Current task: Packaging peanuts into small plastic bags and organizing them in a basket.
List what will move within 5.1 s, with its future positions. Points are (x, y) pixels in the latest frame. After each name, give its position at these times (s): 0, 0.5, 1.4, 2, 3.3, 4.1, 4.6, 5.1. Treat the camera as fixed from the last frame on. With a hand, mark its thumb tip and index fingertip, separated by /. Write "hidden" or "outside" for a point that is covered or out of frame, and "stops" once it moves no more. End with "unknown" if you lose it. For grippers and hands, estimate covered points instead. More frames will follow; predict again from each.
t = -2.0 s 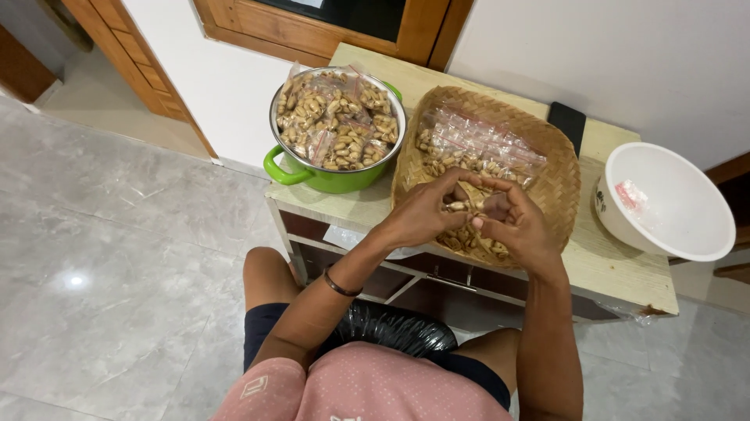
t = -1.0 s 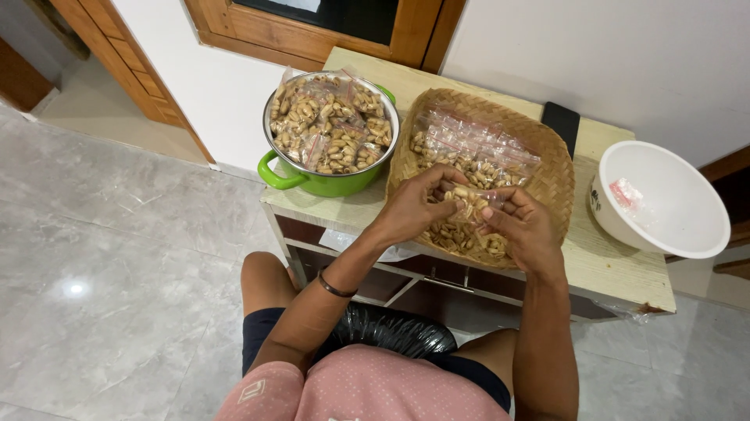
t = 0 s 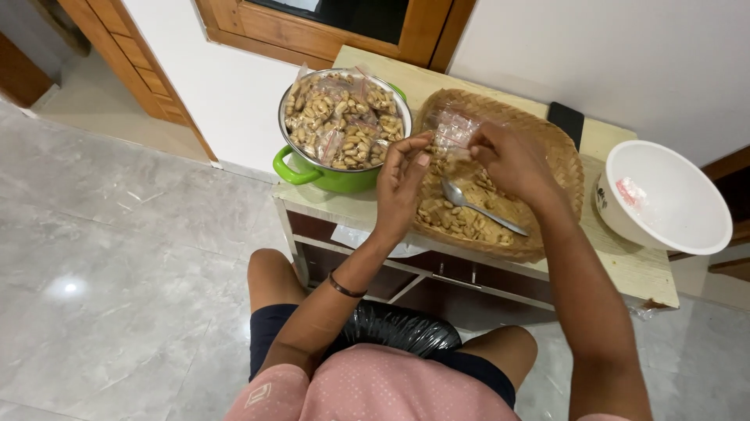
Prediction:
empty clear zip bag with red strip: hidden hidden hidden hidden (668, 190) (666, 196) (667, 185) (503, 198)
left hand: (425, 156)/(426, 142) (424, 155)/(428, 144) (424, 158)/(427, 147) (430, 168)/(432, 159) (444, 171)/(448, 170) (442, 174)/(447, 171) (445, 176)/(448, 170) (478, 221)/(483, 185)
right hand: (470, 156)/(471, 153) (437, 146)/(436, 141) (523, 194)/(514, 178) (521, 196)/(520, 189) (698, 196)/(687, 184) (697, 189)/(692, 187) (710, 173)/(703, 179) (532, 183)/(530, 183)

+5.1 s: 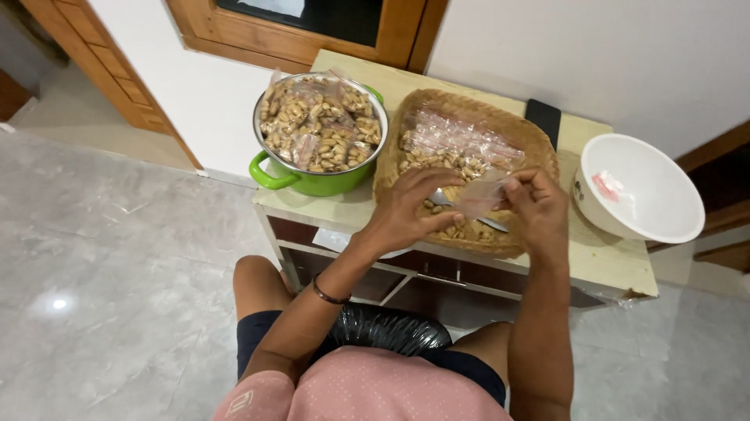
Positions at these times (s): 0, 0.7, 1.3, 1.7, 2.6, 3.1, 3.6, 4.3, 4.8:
empty clear zip bag with red strip: (483, 194) (472, 217) (552, 174) (616, 195) stops
small clear zip bag with peanuts: (316, 151) (316, 151) (316, 151) (313, 145) (443, 153) (443, 162) (446, 166) (442, 165) (446, 172)
left hand: (459, 218)/(462, 181) (466, 230)/(464, 199) (453, 203)/(458, 184) (334, 150)/(301, 111) (433, 138)/(437, 126) (429, 160)/(436, 134) (433, 176)/(441, 148) (434, 164)/(433, 146) (437, 179)/(440, 151)
right hand: (511, 178)/(509, 178) (483, 196)/(478, 195) (561, 172)/(564, 178) (656, 183)/(678, 178) (428, 186)/(448, 127) (435, 184)/(439, 167) (442, 176)/(452, 159) (459, 170)/(462, 169) (453, 177)/(454, 159)

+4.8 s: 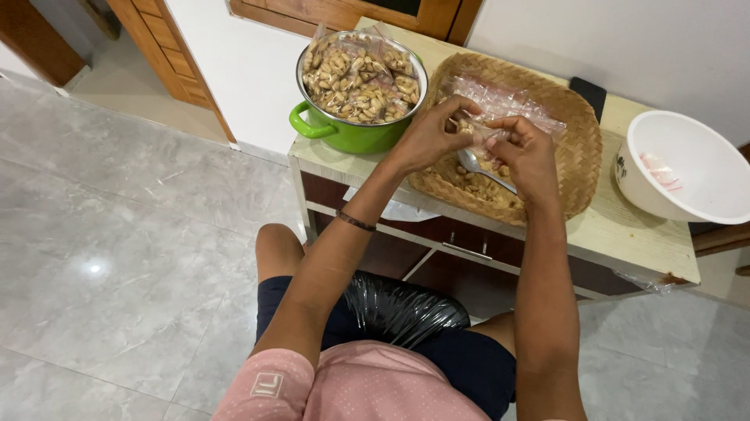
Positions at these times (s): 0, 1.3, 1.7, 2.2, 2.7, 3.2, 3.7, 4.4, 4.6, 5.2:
small clear zip bag with peanuts: (482, 137) (475, 156) (469, 156) (466, 157) (472, 151) (470, 160) (473, 150) (471, 149) (472, 142) (470, 149)
left hand: (473, 140)/(479, 110) (479, 147)/(480, 139) (471, 141)/(473, 134) (475, 138)/(475, 131) (473, 140)/(475, 134) (475, 138)/(476, 131) (472, 135)/(474, 129) (471, 131)/(472, 125) (470, 123)/(469, 120) (473, 134)/(475, 123)
right hand: (489, 141)/(492, 123) (485, 134)/(487, 132) (472, 146)/(476, 138) (465, 153)/(472, 143) (462, 167)/(470, 150) (465, 154)/(470, 145) (462, 170)/(466, 154) stops

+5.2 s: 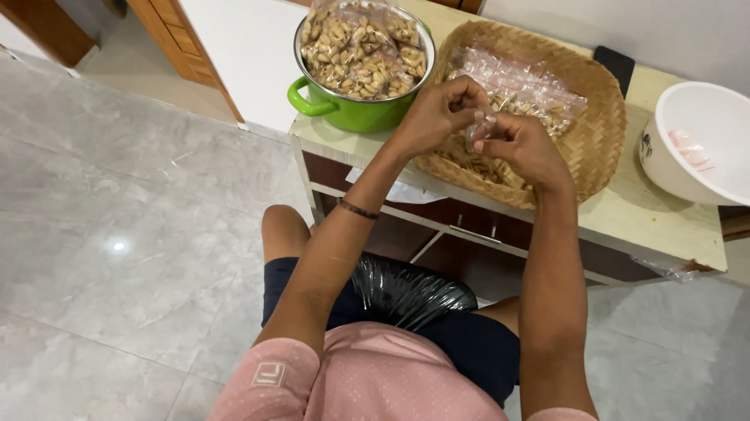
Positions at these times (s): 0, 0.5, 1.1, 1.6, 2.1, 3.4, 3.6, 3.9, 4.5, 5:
small clear zip bag with peanuts: (479, 130) (477, 127) (476, 125) (477, 123) (480, 122) (491, 104) (488, 120) stops
left hand: (483, 114)/(486, 102) (479, 105)/(477, 102) (477, 105)/(478, 100) (474, 99)/(479, 91) (479, 99)/(482, 89) (495, 129)/(497, 70) (495, 149)/(508, 93) (499, 150)/(503, 99) (493, 144)/(497, 101) (496, 144)/(498, 92)
right hand: (472, 150)/(473, 140) (476, 136)/(477, 142) (469, 148)/(478, 148) (468, 156)/(471, 144) (469, 156)/(470, 148) (519, 101)/(517, 111) (496, 113)/(497, 121) (498, 109)/(499, 118) (502, 104)/(499, 113) (505, 106)/(498, 115)

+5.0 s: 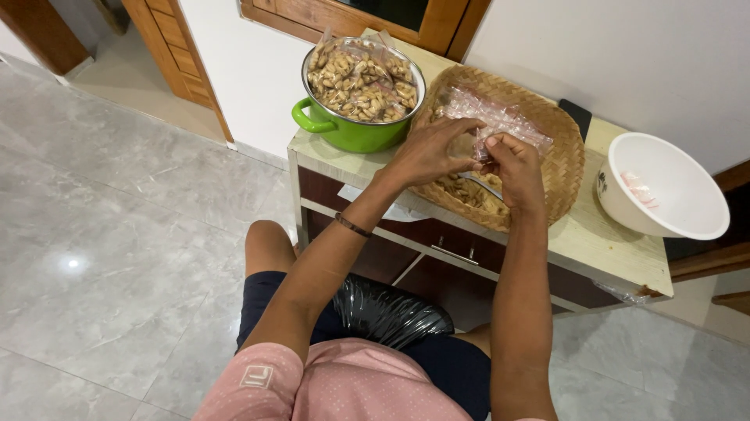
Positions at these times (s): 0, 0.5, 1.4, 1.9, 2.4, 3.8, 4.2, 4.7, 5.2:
left hand: (480, 171)/(482, 126) (475, 171)/(482, 127) (475, 169)/(487, 138) (476, 167)/(479, 137) (472, 162)/(480, 137) (473, 169)/(483, 129) (471, 166)/(480, 129) (470, 165)/(480, 127) (472, 157)/(479, 117)
right hand: (487, 139)/(482, 146) (483, 142)/(482, 146) (476, 152)/(479, 141) (502, 126)/(478, 137) (490, 136)/(472, 157) (477, 137)/(462, 140) (481, 140)/(466, 140) (480, 139)/(468, 135) (491, 192)/(489, 191)

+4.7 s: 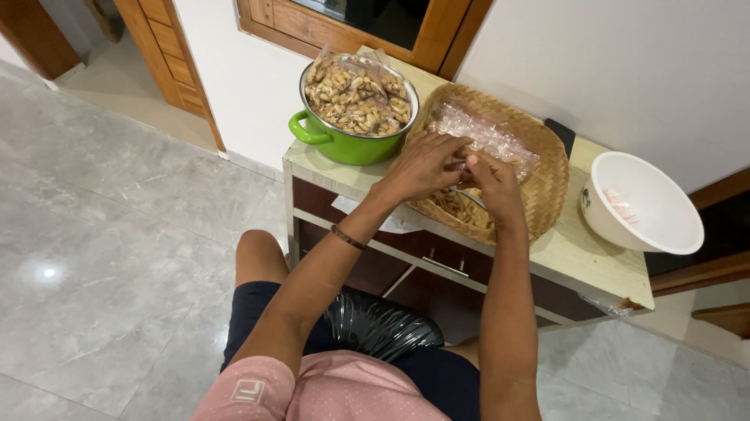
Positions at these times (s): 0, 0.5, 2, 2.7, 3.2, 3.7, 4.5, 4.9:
metal spoon: (471, 196) (470, 192) (484, 180) (510, 204) (473, 176) (500, 211) (520, 182) (505, 170)
right hand: (471, 155)/(459, 152) (481, 207)/(479, 206) (501, 200)/(489, 186) (539, 210)/(526, 210) (496, 190)/(483, 180) (522, 212)/(502, 207) (549, 183)/(531, 182) (528, 170)/(516, 169)

